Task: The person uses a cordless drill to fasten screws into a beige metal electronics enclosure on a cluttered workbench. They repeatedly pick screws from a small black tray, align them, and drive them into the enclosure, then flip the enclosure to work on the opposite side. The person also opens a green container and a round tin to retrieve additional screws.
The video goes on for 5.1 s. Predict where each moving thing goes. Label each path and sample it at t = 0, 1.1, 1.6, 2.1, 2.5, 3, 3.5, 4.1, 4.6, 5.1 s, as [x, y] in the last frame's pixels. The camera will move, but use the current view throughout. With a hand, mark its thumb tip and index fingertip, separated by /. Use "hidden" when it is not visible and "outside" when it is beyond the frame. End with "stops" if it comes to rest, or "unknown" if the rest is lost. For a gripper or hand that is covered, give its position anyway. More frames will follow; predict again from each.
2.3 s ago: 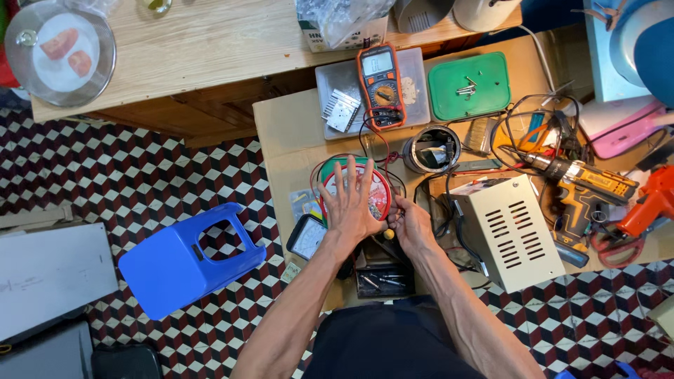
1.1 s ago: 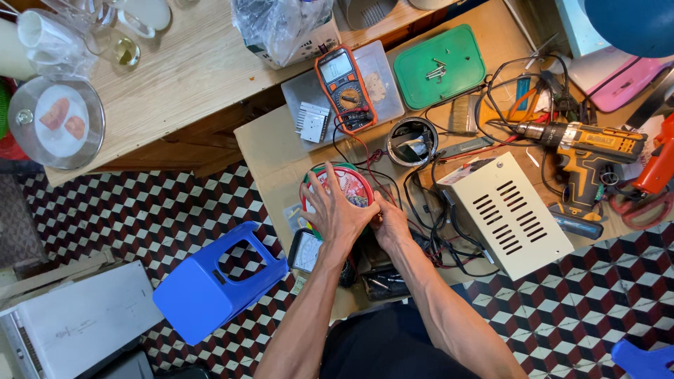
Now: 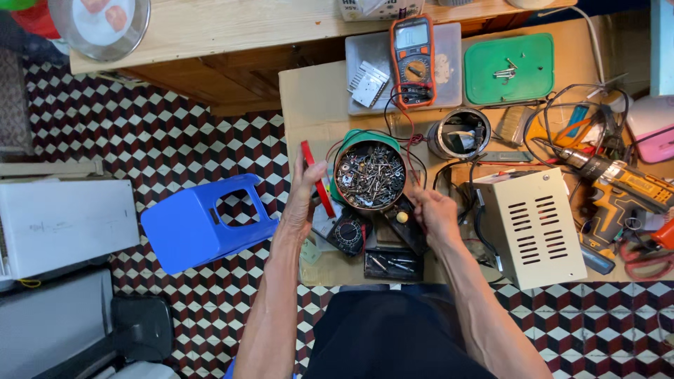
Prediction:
round tin lid, red top and gold underside: [318, 179] [294, 248] [316, 271] [404, 284] [428, 293] [414, 292] [409, 299] [360, 273] [349, 250] [404, 228]
small silver screw: hidden [377, 265] hidden hidden hidden [591, 290] [592, 292] [435, 259] [393, 211] hidden
left hand: [319, 169]/[305, 147] [250, 258]/[274, 229] [282, 273]/[296, 252] [372, 267]/[381, 256] [396, 273]/[403, 260] [382, 279]/[386, 266] [378, 285]/[387, 272] [327, 269]/[340, 253] [311, 226]/[333, 226] [351, 201]/[349, 193]
right hand: [414, 187]/[410, 196] [383, 271]/[386, 266] [374, 270]/[380, 267] [499, 319]/[503, 301] [584, 320]/[581, 309] [594, 296]/[594, 290] [591, 297]/[595, 292] [444, 261]/[441, 251] [407, 208]/[396, 204] [430, 203]/[432, 200]

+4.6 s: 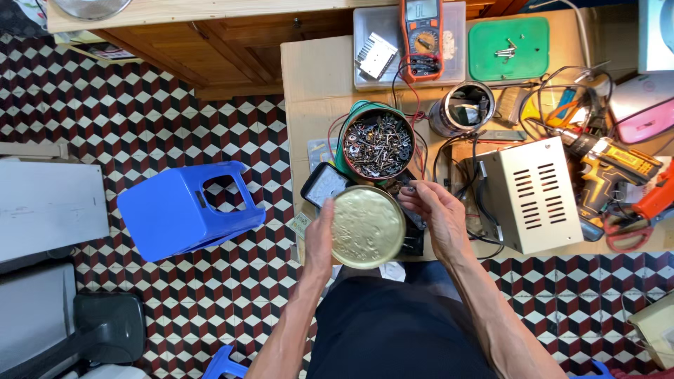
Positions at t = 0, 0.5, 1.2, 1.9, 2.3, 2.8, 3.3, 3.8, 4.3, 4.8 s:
round tin lid, red top and gold underside: [364, 226] [416, 209] [415, 189] [410, 197] stops
small silver screw: [409, 188] hidden hidden [418, 164] [413, 164] [414, 162] [414, 162] [403, 174] stops
left hand: [325, 203]/[344, 206] [366, 179]/[363, 171] [374, 161]/[371, 154] [373, 165]/[370, 160] [376, 163]/[372, 160] [377, 164]/[370, 157] [381, 156]/[375, 143] [386, 153]/[388, 141] [362, 149]/[363, 136] [365, 161]/[364, 156]
right hand: [423, 186]/[411, 182] [442, 184]/[443, 181] [442, 164]/[446, 155] [421, 171]/[419, 162] [426, 168]/[413, 162] [425, 161]/[417, 160] [424, 162]/[418, 156] [410, 174]/[400, 165] stops

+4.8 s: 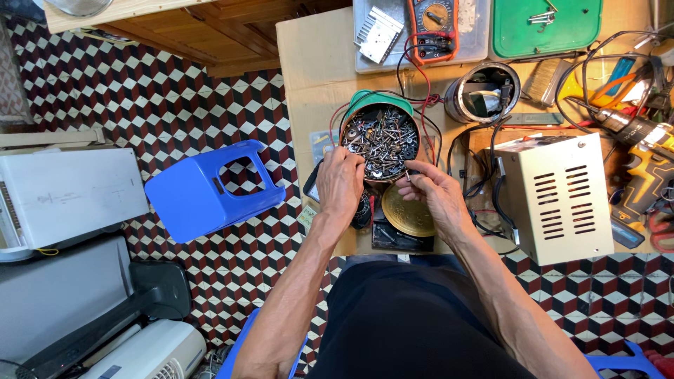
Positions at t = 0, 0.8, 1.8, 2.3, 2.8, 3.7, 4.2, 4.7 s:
small silver screw: [408, 176] [406, 177] [406, 178] [406, 178] [405, 179] [404, 179] [394, 162] [445, 156]
small metal screw: hidden hidden hidden hidden hidden hidden [368, 161] [429, 147]
left hand: [363, 166]/[361, 160] [371, 171]/[359, 143] [376, 159]/[369, 150] [376, 158]/[366, 141] [369, 159]/[361, 141] [374, 151]/[369, 151] [359, 160]/[364, 161] [418, 148]/[426, 145]
right hand: [416, 177]/[405, 163] [414, 177]/[405, 162] [412, 177]/[405, 162] [413, 177]/[406, 162] [411, 177]/[405, 162] [412, 176]/[404, 163] [403, 164]/[395, 159] [458, 161]/[453, 153]

